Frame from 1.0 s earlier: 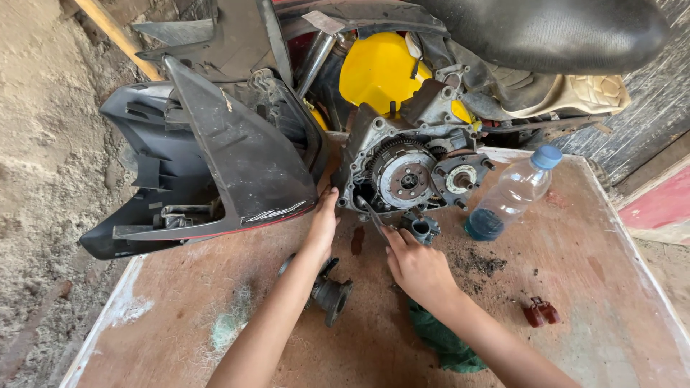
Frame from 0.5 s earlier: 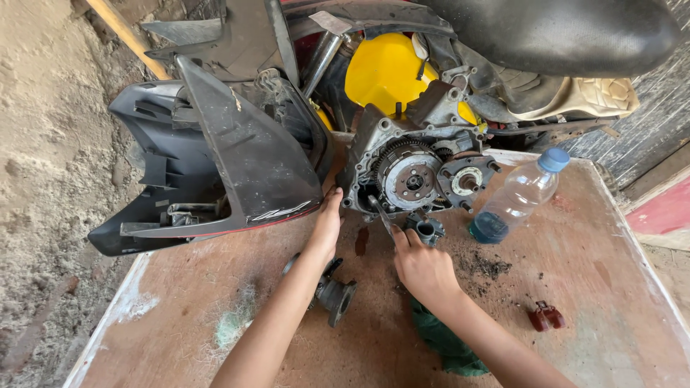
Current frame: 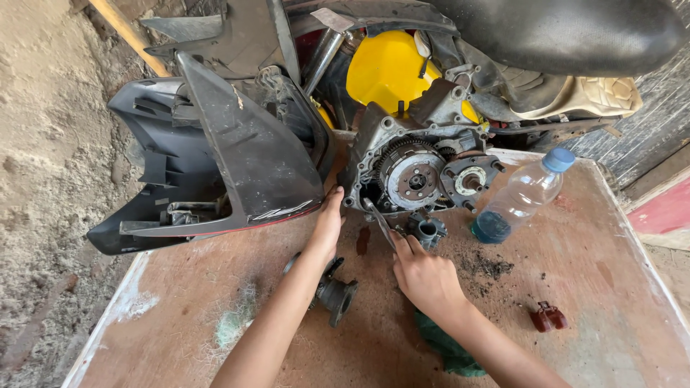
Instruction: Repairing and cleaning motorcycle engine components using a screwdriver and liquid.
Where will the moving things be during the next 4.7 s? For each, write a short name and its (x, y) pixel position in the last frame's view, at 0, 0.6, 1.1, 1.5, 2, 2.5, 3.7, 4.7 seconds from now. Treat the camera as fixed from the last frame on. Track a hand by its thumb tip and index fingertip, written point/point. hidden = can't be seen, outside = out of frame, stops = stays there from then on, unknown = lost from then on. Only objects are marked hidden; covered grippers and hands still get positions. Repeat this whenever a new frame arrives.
thin metal screwdriver-like tool: (383, 223) (382, 220) (384, 221) (379, 212) (377, 211) (400, 223) (404, 225) (384, 216)
right hand: (401, 257)/(394, 231) (399, 254)/(390, 228) (405, 253)/(391, 230) (394, 237)/(382, 213) (390, 237)/(380, 216) (417, 252)/(407, 231) (426, 257)/(417, 235) (402, 240)/(394, 222)

